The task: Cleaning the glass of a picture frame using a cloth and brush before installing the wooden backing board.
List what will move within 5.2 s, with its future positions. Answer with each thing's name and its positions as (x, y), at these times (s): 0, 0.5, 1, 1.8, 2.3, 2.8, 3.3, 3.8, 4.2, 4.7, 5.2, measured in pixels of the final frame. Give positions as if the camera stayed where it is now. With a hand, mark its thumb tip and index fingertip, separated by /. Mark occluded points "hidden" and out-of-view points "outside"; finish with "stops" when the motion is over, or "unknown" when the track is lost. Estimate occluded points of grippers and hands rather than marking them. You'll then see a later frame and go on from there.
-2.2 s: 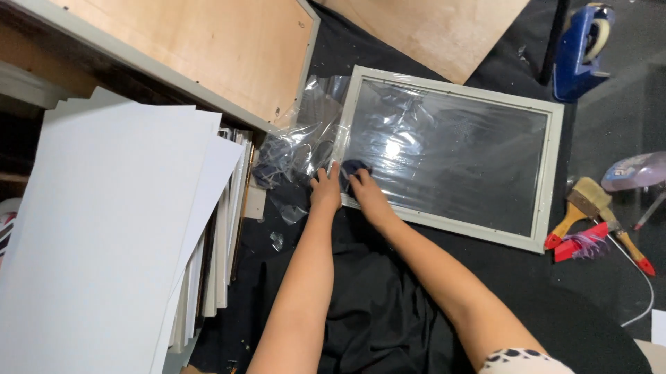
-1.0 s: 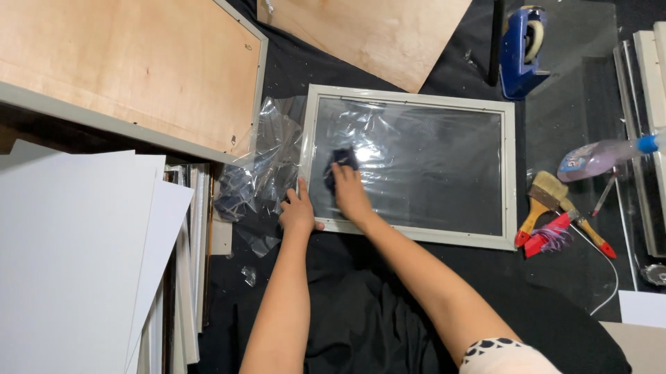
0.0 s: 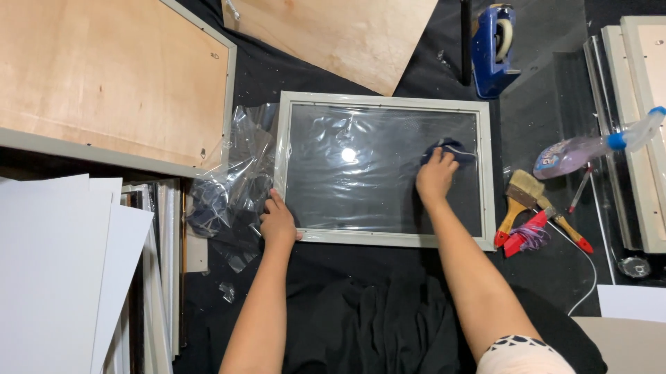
dark blue cloth: (445, 153) (293, 141) (448, 119) (326, 110) (382, 142) (439, 173) (324, 200) (443, 198) (302, 192) (419, 214) (560, 226)
right hand: (429, 167)/(437, 149) (294, 164)/(282, 146) (445, 143)/(443, 121) (326, 136)/(325, 113) (389, 164)/(385, 142) (425, 180)/(432, 165) (346, 210)/(330, 195) (442, 210)/(438, 191) (309, 207)/(298, 195) (432, 223)/(422, 212) (524, 210)/(527, 204)

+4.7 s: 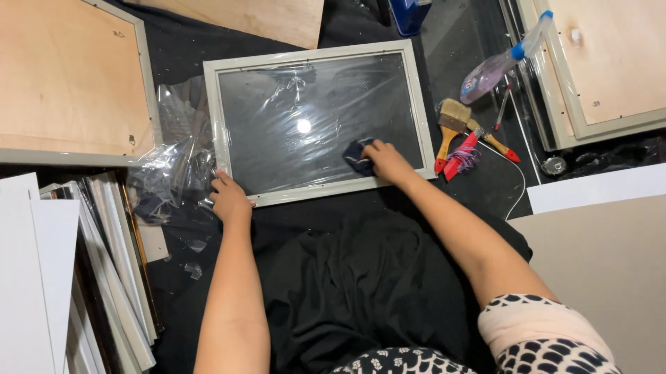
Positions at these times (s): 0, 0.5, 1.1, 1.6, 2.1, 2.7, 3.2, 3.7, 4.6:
dark blue cloth: (360, 156) (485, 136) stops
wide paintbrush with red-tipped handle: (451, 130) (449, 126) (469, 120) (426, 138) (302, 146) (239, 171) (385, 118) (295, 122) (395, 52)
clear plastic film: (177, 151) (177, 151) (177, 151) (177, 151) (180, 139) (180, 137) (177, 143) (175, 143) (172, 139)
left hand: (251, 203)/(217, 173) (246, 204)/(213, 175) (252, 200)/(216, 175) (259, 191)/(216, 169) (197, 165)/(181, 162) (182, 155)/(144, 151) (202, 144)/(182, 135) (212, 137)/(197, 128) (226, 137)/(216, 132)
right hand: (377, 166)/(366, 157) (455, 137)/(457, 131) (482, 117)/(488, 114) (420, 130)/(430, 134) (302, 138)/(311, 142) (237, 176)/(241, 173) (391, 109)/(398, 110) (298, 120)/(304, 119) (395, 51)/(403, 54)

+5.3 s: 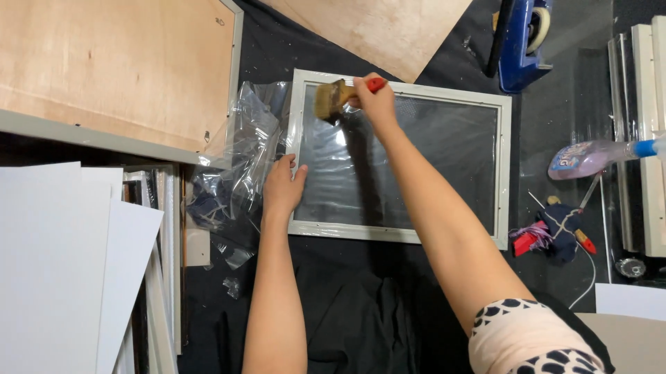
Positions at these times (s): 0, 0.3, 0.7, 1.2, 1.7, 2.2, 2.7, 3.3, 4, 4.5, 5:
wide paintbrush with red-tipped handle: (346, 96) (452, 107) (485, 112) (510, 128) (513, 224) (417, 201) (326, 225) (330, 157) (317, 171) (528, 207) (548, 214)
clear plastic film: (246, 149) (242, 149) (242, 148) (244, 152) (252, 155) (246, 185) (236, 182) (230, 169) (232, 153) (250, 169) (264, 197)
left hand: (303, 169)/(293, 159) (301, 169)/(290, 160) (302, 169)/(291, 160) (304, 168)/(292, 159) (304, 173)/(292, 161) (292, 191)/(282, 179) (265, 194)/(264, 183) (255, 181)/(257, 171) (253, 167)/(250, 158) (290, 214)/(278, 196) (284, 204)/(275, 191)
right hand: (357, 80)/(359, 88) (471, 92)/(471, 98) (505, 96)/(510, 104) (506, 122)/(514, 125) (510, 218)/(517, 221) (414, 200)/(423, 199) (322, 209)/(328, 207) (333, 145)/(339, 149) (328, 179)/(329, 173) (517, 227)/(514, 214) (513, 233)/(524, 221)

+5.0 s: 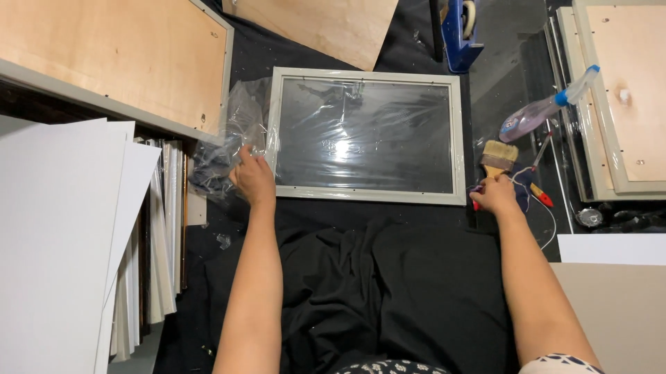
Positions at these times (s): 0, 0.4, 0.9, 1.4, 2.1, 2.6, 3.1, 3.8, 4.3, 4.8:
clear plastic film: (237, 138) (320, 139) (347, 128) (357, 128) (350, 126) (342, 125) (322, 115) (395, 111) stops
wooden backing board with cord: (323, 25) (323, 25) (323, 25) (323, 25) (323, 25) (323, 25) (323, 25) (325, 28) (307, 132) (302, 140)
left hand: (261, 159)/(252, 147) (368, 181)/(371, 161) (318, 168)/(310, 150) (313, 165)/(308, 162) (329, 180)/(319, 167) (329, 173)/(319, 159) (327, 161)/(316, 148) (274, 143)/(267, 138) (192, 166)/(205, 171) (196, 171)/(203, 172)
right hand: (471, 192)/(481, 182) (375, 157)/(356, 171) (433, 140)/(430, 147) (447, 156)/(453, 142) (406, 162)/(420, 147) (399, 147)/(408, 134) (377, 26)/(402, 14) outside (406, 134)/(415, 122) (390, 157)/(399, 144)

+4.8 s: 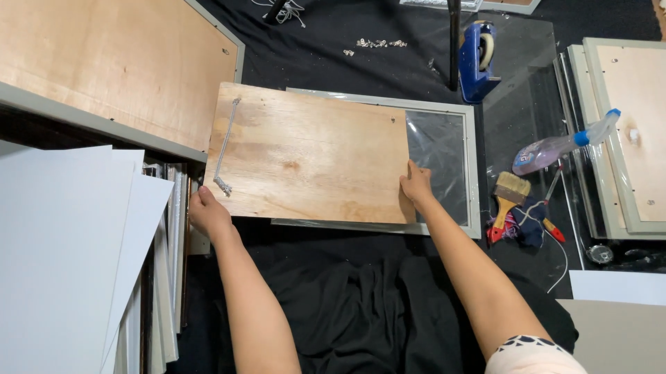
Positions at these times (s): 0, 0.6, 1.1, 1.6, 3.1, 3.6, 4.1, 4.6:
clear plastic film: (437, 161) (433, 149) (438, 151) (453, 153) (453, 153) hidden hidden hidden
wooden backing board with cord: (312, 155) (313, 156) (325, 158) (336, 158) (369, 164) (374, 164) stops
left hand: (201, 187)/(208, 187) (229, 188)/(209, 190) (243, 187)/(224, 187) (255, 186)/(235, 186) (295, 190)/(272, 180) (301, 190)/(278, 181) stops
right hand: (401, 177)/(410, 162) (414, 177)/(421, 163) (417, 185)/(420, 168) (416, 197)/(419, 177) (446, 199)/(448, 181) (450, 200)/(452, 183) stops

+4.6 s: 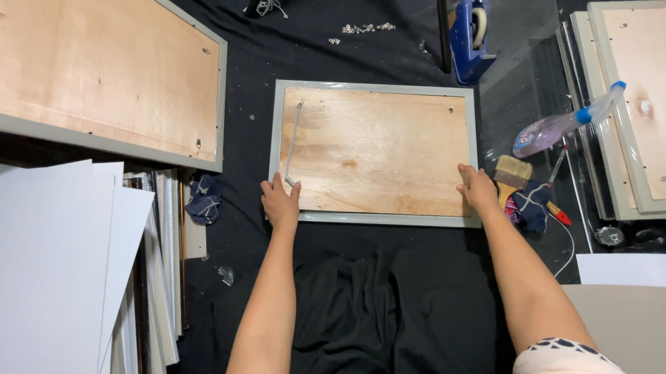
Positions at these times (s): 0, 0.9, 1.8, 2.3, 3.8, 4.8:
left hand: (298, 184)/(277, 175) (295, 186)/(273, 178) (309, 205)/(276, 173) stops
right hand: (458, 184)/(459, 165) (457, 184)/(459, 164) (460, 178)/(463, 159) (430, 207)/(433, 185) (364, 208)/(355, 225) (399, 201)/(403, 202)

